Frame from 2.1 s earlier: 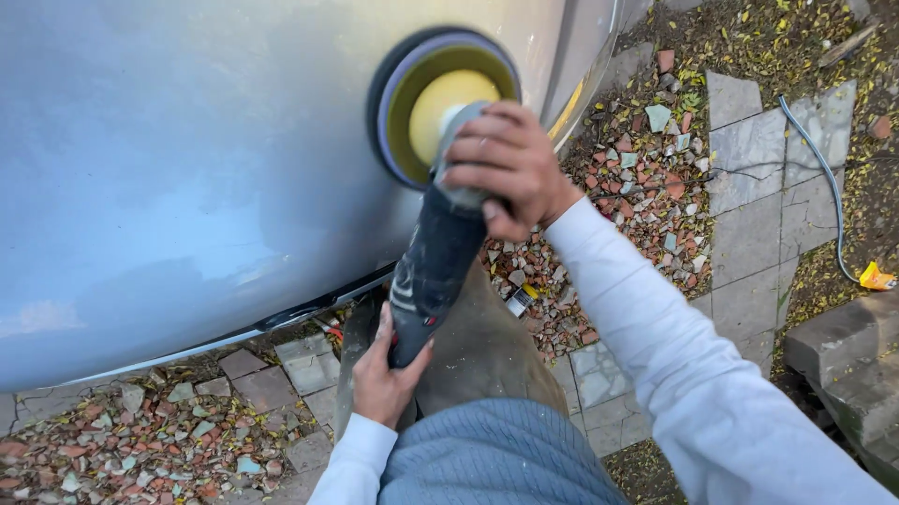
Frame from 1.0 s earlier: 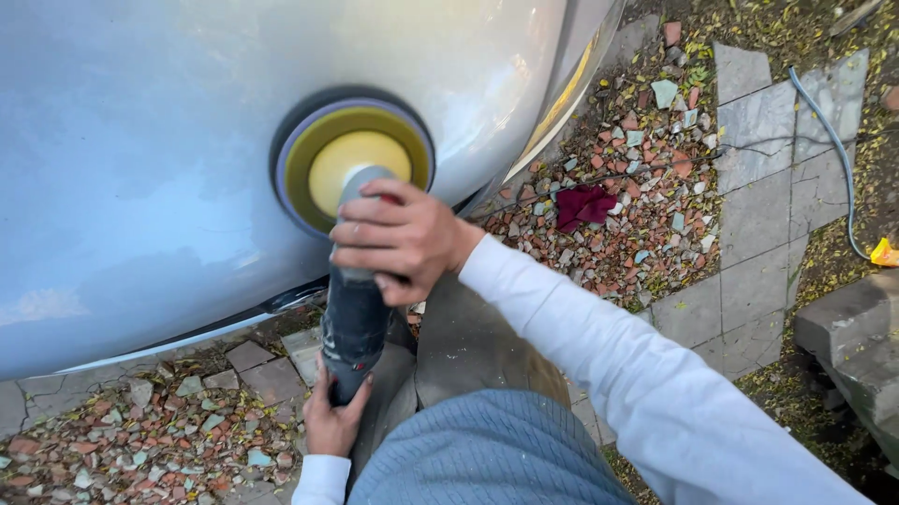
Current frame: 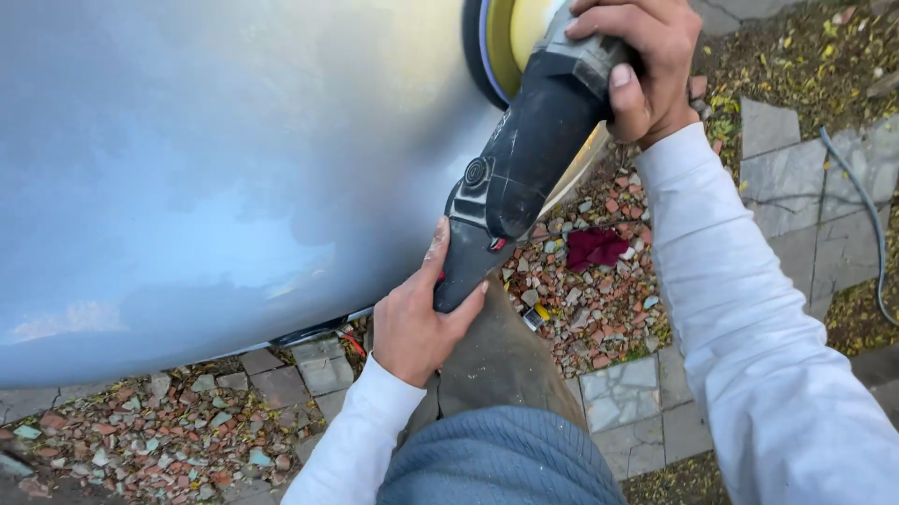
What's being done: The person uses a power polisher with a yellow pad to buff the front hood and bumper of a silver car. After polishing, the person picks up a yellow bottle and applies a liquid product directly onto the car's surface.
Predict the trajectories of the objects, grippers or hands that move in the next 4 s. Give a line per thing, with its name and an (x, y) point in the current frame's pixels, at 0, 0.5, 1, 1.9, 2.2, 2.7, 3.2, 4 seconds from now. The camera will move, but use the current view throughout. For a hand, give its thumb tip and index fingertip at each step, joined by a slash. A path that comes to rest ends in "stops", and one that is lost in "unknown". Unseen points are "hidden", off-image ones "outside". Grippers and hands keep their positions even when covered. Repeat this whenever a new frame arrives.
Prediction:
power polisher with yellow pad: (548, 112) (362, 125) (257, 137) (564, 169) (560, 283) (549, 289) (564, 102) outside
left hand: (475, 290)/(437, 217) (405, 302)/(339, 263) (358, 311)/(287, 282) (494, 332)/(465, 272) (467, 394)/(468, 342) (442, 396)/(452, 345) (483, 286)/(461, 222) (377, 164)/(294, 113)
right hand: (603, 76)/(563, 34) (364, 91)/(304, 65) (227, 105)/(152, 76) (619, 145)/(588, 126) (609, 285)/(602, 262) (591, 297)/(587, 272) (616, 67)/(593, 41) outside

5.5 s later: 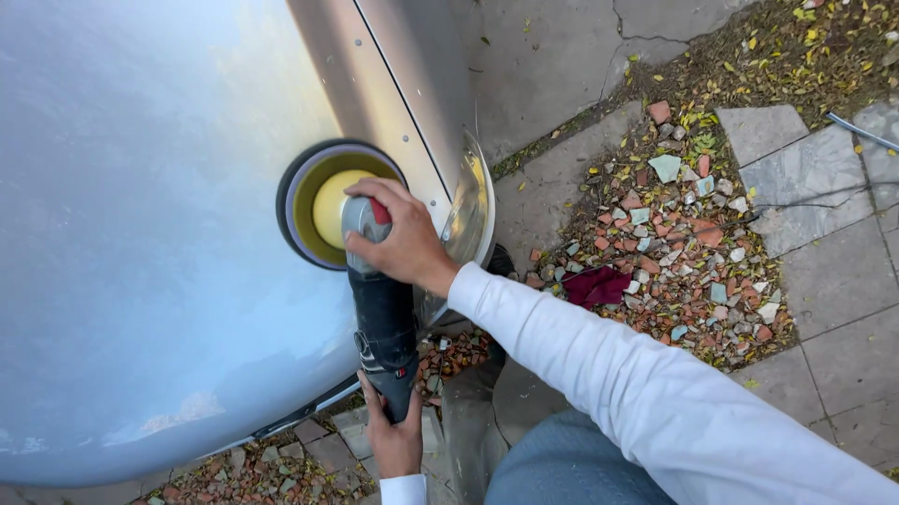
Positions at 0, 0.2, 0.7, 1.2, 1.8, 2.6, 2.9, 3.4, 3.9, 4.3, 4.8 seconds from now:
power polisher with yellow pad: (377, 274) (392, 283) (393, 377) (403, 369) (381, 238) (361, 270) (395, 291) (408, 279) (393, 133) outside outside
left hand: (415, 396)/(356, 374) (417, 406)/(364, 384) (400, 491)/(360, 474) (404, 490)/(366, 469) (425, 390)/(361, 364) (416, 413)/(354, 396) (427, 425)/(388, 402) (441, 411)/(388, 393) (464, 305)/(389, 281) (456, 191)/(385, 159) (457, 113)/(379, 73)
right hand: (351, 239)/(347, 193) (380, 239)/(377, 198) (408, 360)/(401, 318) (421, 347)/(412, 308) (379, 175)/(365, 139) (354, 208)/(339, 174) (399, 236)/(385, 203) (411, 226)/(399, 194) (380, 54)/(359, 14) outside outside

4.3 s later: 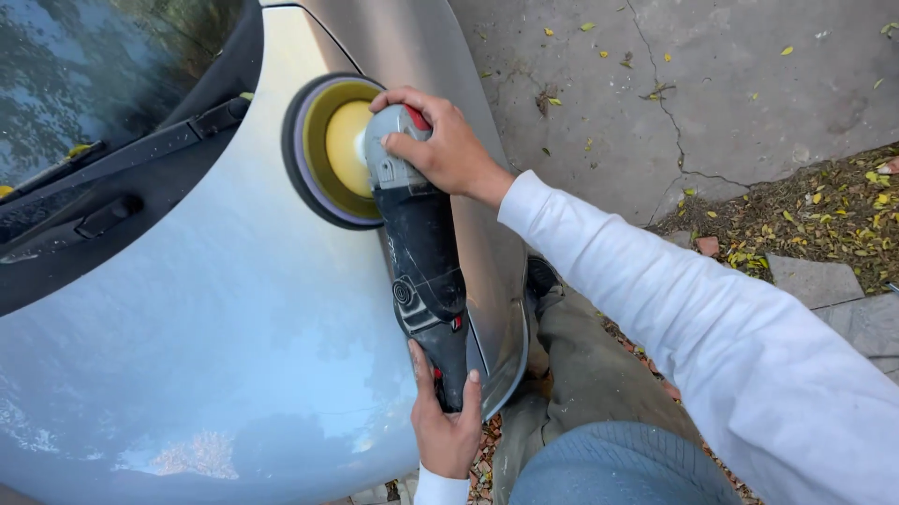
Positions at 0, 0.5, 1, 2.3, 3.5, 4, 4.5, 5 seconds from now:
power polisher with yellow pad: (407, 210) (405, 144) (466, 252) (464, 174) (414, 221) (363, 313) (443, 159) (383, 322)
left hand: (473, 382)/(414, 344) (478, 327)/(416, 288) (506, 415)/(452, 373) (552, 347)/(485, 315) (521, 348)/(455, 333) (485, 385)/(444, 371) (566, 290)/(499, 281) (519, 394)/(472, 389)
right hand: (392, 146)/(376, 115) (387, 58)/(366, 24) (464, 194)/(450, 162) (454, 110)/(428, 83) (348, 169)/(331, 119) (258, 302)/(244, 255) (369, 116)/(354, 86) (291, 319)/(279, 281)

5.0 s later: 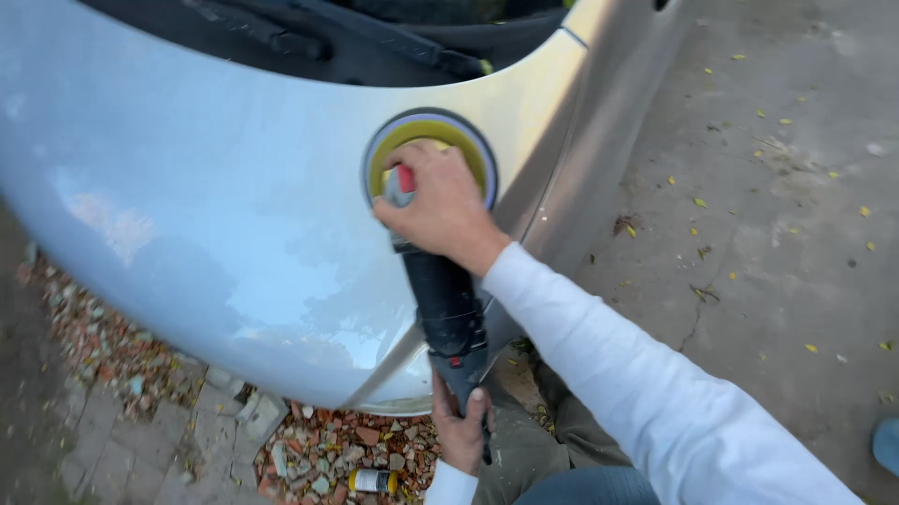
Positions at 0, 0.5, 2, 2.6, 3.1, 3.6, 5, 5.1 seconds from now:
power polisher with yellow pad: (433, 260) (467, 216) (430, 461) (426, 423) outside outside outside outside
left hand: (478, 390)/(440, 355) (473, 372)/(438, 321) outside outside/(435, 487) outside outside outside outside
right hand: (384, 204)/(394, 165) (487, 148)/(473, 116) (427, 438)/(426, 409) (400, 399)/(399, 365) outside outside outside outside

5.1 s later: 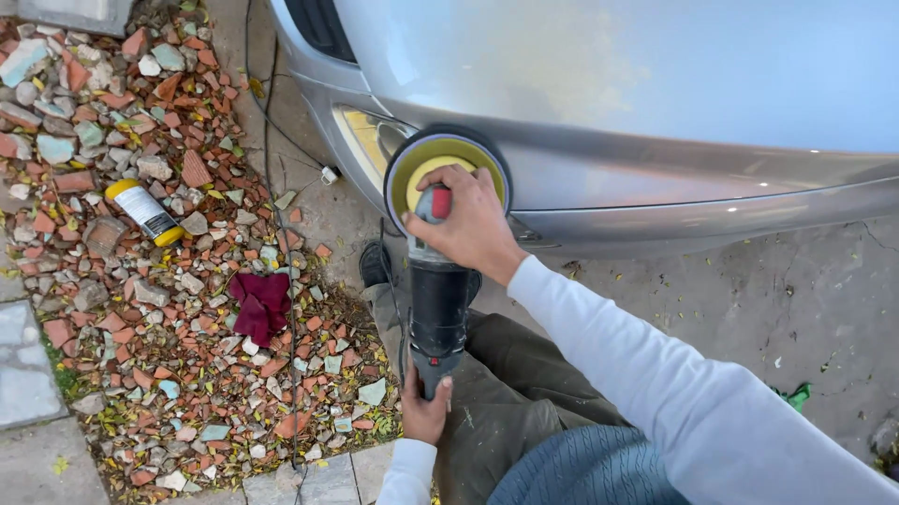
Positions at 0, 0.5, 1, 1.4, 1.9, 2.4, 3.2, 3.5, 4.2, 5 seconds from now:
power polisher with yellow pad: (440, 261) (613, 255) (451, 235) (430, 228) (654, 235) (706, 222) (399, 233) (375, 243) (589, 264) (399, 245)
left hand: (448, 381)/(416, 346) (540, 369)/(512, 315) (451, 361)/(409, 320) (439, 358)/(402, 323) (576, 352)/(547, 293) (601, 337)/(573, 278) (420, 348)/(376, 315) (406, 355)/(374, 333) (534, 376)/(504, 322) (434, 359)/(408, 333)
right hand: (414, 221)/(429, 191) (650, 221)/(666, 195) (445, 201)/(453, 165) (410, 199)/(421, 165) (701, 193)/(718, 162) (774, 184)/(786, 159) (370, 197)/(381, 164) (332, 204)/(346, 175) (608, 222)/(619, 197) (364, 212)/(369, 186)

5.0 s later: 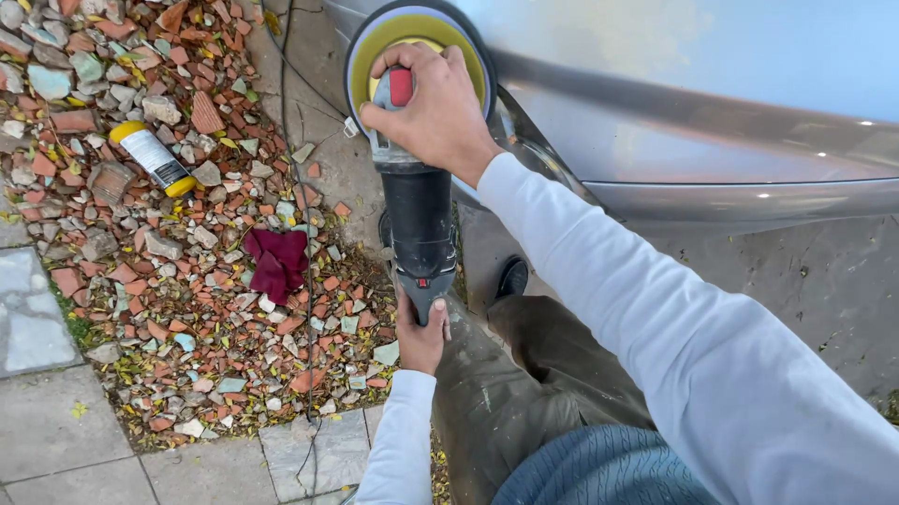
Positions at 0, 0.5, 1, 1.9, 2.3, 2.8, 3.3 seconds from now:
power polisher with yellow pad: (414, 168) (609, 218) (605, 212) (620, 166) (786, 175) (853, 179) (711, 137)
left hand: (442, 303)/(415, 274) (549, 341)/(511, 281) (538, 338)/(502, 277) (508, 293)/(482, 228) (627, 265)/(612, 197) (703, 227)/(720, 160) (566, 181)/(577, 101)
right hand: (378, 116)/(387, 84) (633, 157)/(656, 132) (642, 154)/(665, 127) (720, 96)/(746, 68) outside outside (828, 132)/(824, 125)

